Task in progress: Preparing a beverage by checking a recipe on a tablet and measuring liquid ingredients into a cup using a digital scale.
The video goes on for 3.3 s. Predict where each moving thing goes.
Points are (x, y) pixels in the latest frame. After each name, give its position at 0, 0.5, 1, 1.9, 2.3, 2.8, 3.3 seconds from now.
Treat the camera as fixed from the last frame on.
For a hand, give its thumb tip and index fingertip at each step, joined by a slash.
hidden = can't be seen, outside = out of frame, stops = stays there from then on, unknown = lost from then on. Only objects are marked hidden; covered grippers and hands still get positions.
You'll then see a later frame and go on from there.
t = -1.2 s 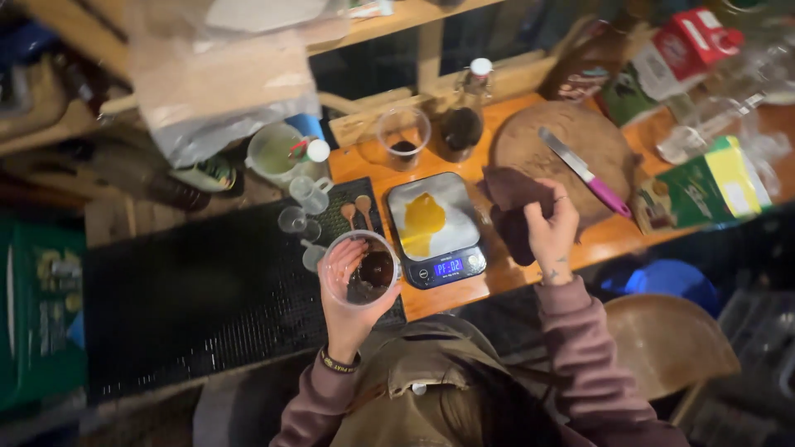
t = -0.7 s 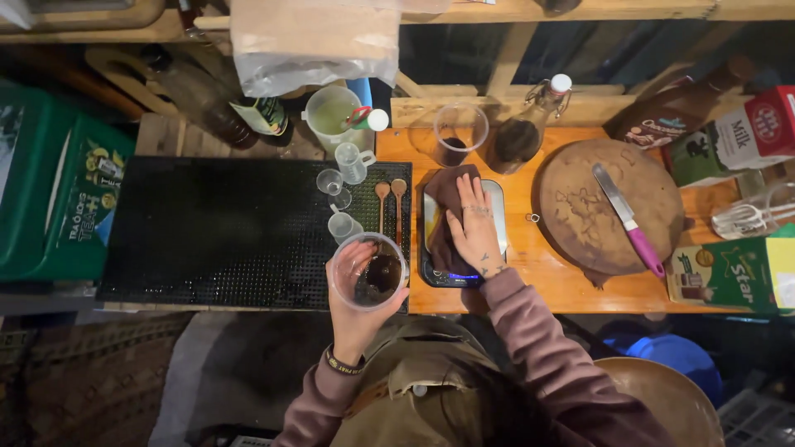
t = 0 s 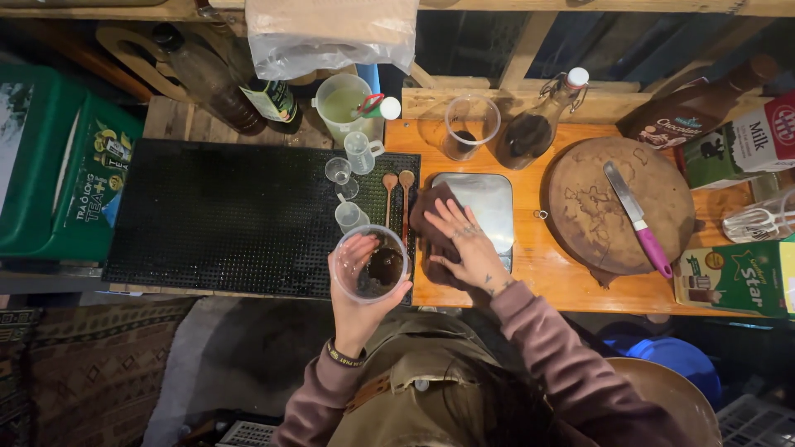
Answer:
clear plastic cup with dark liquid: (371, 264) (371, 262) (361, 268) (372, 263) (373, 267) (251, 228) (251, 214)
dark brown cloth: (437, 227) (504, 240) (426, 218) (470, 301) (495, 279) (545, 269) (545, 266)
left hand: (413, 285)/(358, 239) (412, 283)/(357, 236) (402, 285)/(347, 243) (413, 282)/(362, 237) (416, 285)/(362, 238) (292, 233)/(235, 218) (284, 230)/(220, 210)
right hand: (429, 260)/(424, 214) (505, 242)/(508, 218) (413, 237)/(419, 208) (487, 321)/(478, 294) (510, 290)/(498, 265) (545, 270)/(575, 238) (528, 269)/(545, 245)

